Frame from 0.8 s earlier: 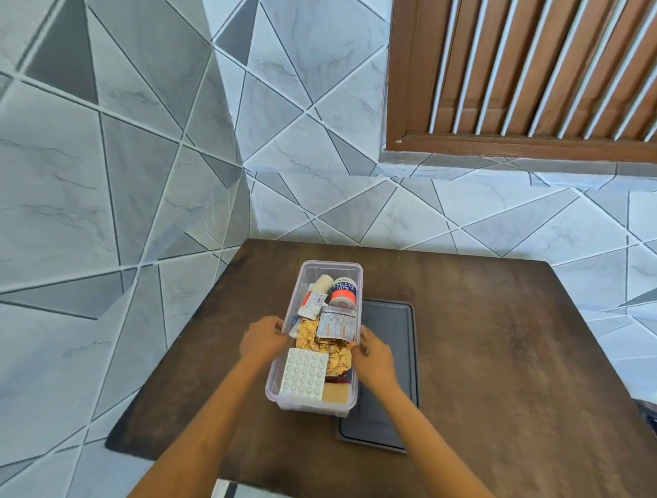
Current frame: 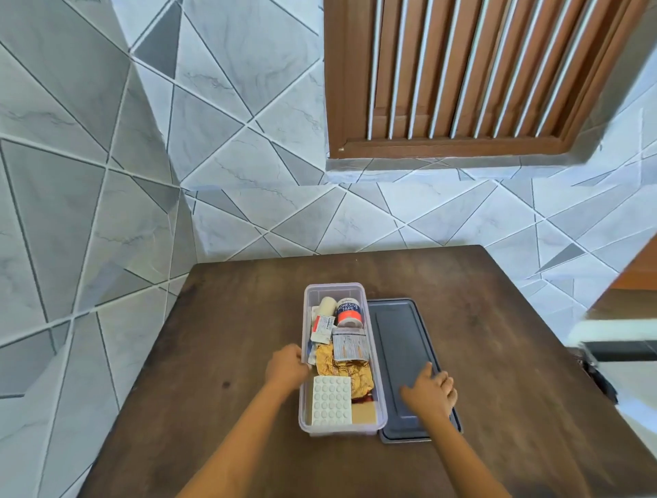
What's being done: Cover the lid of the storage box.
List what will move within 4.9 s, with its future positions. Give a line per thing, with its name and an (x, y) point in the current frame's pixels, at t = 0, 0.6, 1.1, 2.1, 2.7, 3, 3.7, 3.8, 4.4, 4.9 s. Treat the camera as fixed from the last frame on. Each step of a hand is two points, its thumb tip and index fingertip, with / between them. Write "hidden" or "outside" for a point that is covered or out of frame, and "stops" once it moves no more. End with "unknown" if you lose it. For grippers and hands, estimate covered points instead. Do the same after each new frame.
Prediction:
clear plastic storage box with medicines: (341, 359) (373, 359) stops
dark grey rectangular lid: (408, 365) (508, 362) (469, 317) (400, 350) (394, 333) (395, 336) (394, 338) (396, 338) (390, 337) (379, 328)
left hand: (307, 364)/(305, 362) (351, 357)/(342, 360) (396, 296)/(401, 306) (340, 337)/(328, 329) (336, 334)/(338, 339) (339, 334)/(340, 341) (340, 353)/(336, 355) (348, 371)/(341, 365) (348, 398)/(346, 373) (335, 337)/(331, 336)
right hand: (403, 382)/(432, 361) (454, 358)/(465, 366) (406, 327)/(408, 312) (408, 347)/(411, 342) (402, 342)/(403, 352) (401, 343)/(400, 353) (403, 352)/(404, 359) (398, 367)/(405, 372) (405, 390)/(403, 388) (395, 353)/(405, 353)

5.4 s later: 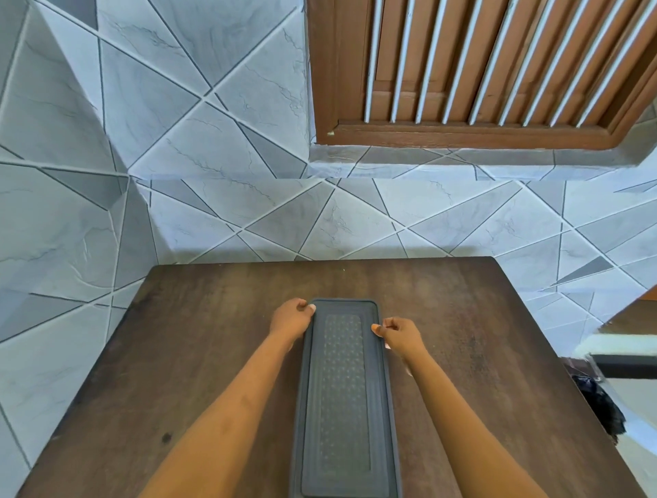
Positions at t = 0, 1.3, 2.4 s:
dark grey rectangular lid: (344, 395) (344, 398) (334, 346)
left hand: (311, 304)/(307, 304) (313, 313)/(311, 316) (305, 365)/(293, 345)
right hand: (373, 328)/(381, 337) (378, 311)/(377, 316) (353, 372)/(370, 346)

